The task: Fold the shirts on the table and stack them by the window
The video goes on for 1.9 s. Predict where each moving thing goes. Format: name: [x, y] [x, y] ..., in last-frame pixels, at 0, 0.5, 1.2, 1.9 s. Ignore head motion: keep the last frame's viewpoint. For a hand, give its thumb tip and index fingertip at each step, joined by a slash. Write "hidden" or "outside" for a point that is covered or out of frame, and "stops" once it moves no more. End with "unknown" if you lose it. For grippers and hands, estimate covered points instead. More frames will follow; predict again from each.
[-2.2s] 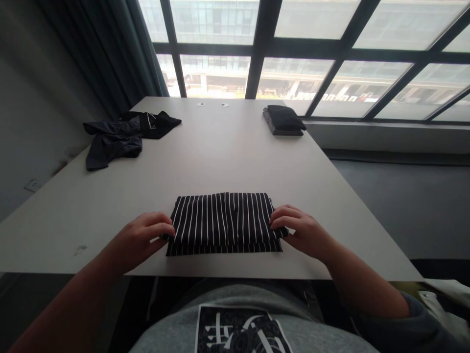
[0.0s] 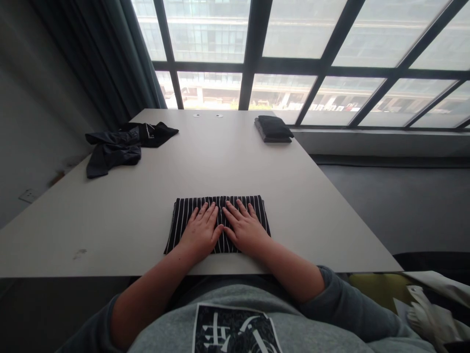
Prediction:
left hand: [221, 225]/[219, 209] [220, 229]/[221, 209] [181, 217]/[178, 206] [182, 221]/[181, 209]
right hand: [223, 228]/[223, 209] [229, 235]/[224, 214] [250, 221]/[249, 205] [251, 228]/[242, 213]

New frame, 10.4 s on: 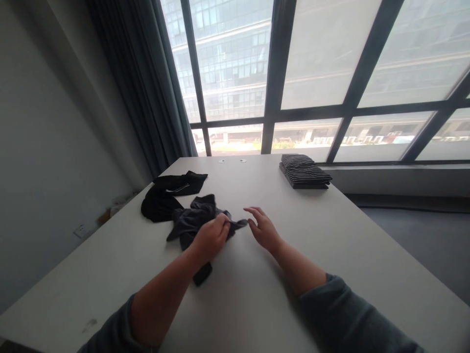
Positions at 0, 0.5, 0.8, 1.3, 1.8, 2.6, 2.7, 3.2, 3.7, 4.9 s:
navy polo shirt with white trim: [198, 227] [224, 260] [227, 255] [226, 252] [228, 249] [230, 255] [231, 255] [230, 253] [231, 255] [225, 255]
left hand: [227, 222]/[229, 226] [222, 269]/[209, 266] [208, 266]/[205, 259] [214, 223]/[211, 222] [226, 239]/[229, 234] [233, 243]/[231, 245] [232, 241]/[231, 243] [228, 232]/[228, 232] [228, 237]/[228, 234] [222, 235]/[224, 233]
right hand: [250, 219]/[241, 209] [265, 244]/[250, 235] [280, 254]/[265, 238] [273, 234]/[271, 239] [273, 249]/[266, 246] [277, 241]/[272, 239] [280, 241]/[274, 242] [279, 240]/[280, 244] [277, 240]/[277, 244] [261, 256]/[261, 257]

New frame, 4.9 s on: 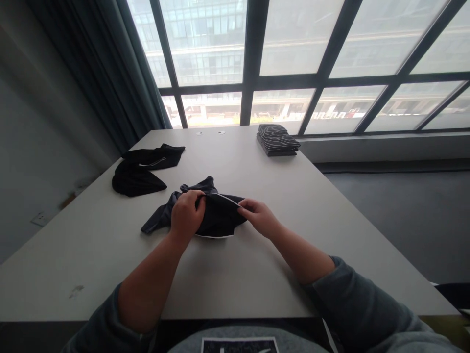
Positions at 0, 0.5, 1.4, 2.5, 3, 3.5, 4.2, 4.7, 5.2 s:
navy polo shirt with white trim: [205, 211] [204, 211] [207, 215] [204, 204] [202, 201] [201, 201] [199, 205] [201, 205] [205, 210]
left hand: [202, 197]/[204, 196] [199, 196]/[201, 194] [208, 201]/[210, 201] [220, 225]/[222, 216] [224, 216]/[225, 215] [219, 208]/[215, 209] [228, 212]/[226, 219] [226, 217]/[222, 216] [218, 204]/[215, 204]
right hand: [238, 210]/[238, 212] [239, 212]/[239, 209] [241, 221]/[250, 224] [257, 200]/[251, 195] [240, 219]/[241, 219] [243, 212]/[247, 213] [242, 211]/[235, 211] [252, 201]/[248, 200] [252, 201]/[248, 202]

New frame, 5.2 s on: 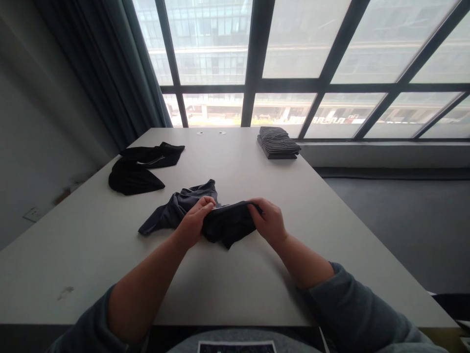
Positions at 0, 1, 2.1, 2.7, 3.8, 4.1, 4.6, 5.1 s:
navy polo shirt with white trim: [203, 212] [206, 212] [207, 213] [209, 211] [208, 214] [213, 214] [223, 213] [220, 192]
left hand: [216, 207]/[213, 206] [194, 202]/[187, 210] [201, 199]/[201, 199] [218, 216]/[217, 195] [213, 209]/[213, 207] [208, 205]/[206, 199] [191, 194]/[177, 198] [141, 119]/[131, 116]
right hand: [251, 204]/[247, 205] [251, 210]/[246, 201] [245, 215]/[237, 212] [258, 197]/[258, 193] [250, 214]/[242, 211] [256, 198]/[254, 195] [275, 178]/[271, 173] [316, 98]/[311, 79]

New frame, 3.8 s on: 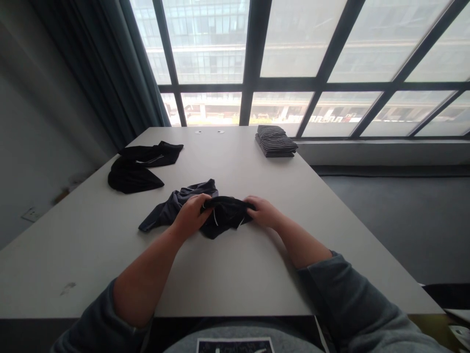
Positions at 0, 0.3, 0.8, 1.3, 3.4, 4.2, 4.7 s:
navy polo shirt with white trim: [207, 211] [212, 211] [221, 210] [218, 187] [219, 234] [224, 236] [224, 236]
left hand: [211, 205]/[212, 203] [207, 201]/[205, 195] [190, 190]/[176, 194] [141, 116]/[131, 114] [196, 152]/[195, 145] [203, 181]/[196, 175] [202, 178]/[195, 173]
right hand: [248, 210]/[240, 208] [254, 194]/[251, 191] [271, 174]/[267, 169] [309, 95]/[303, 77] [246, 156]/[246, 147] [262, 175]/[261, 171] [262, 175]/[262, 168]

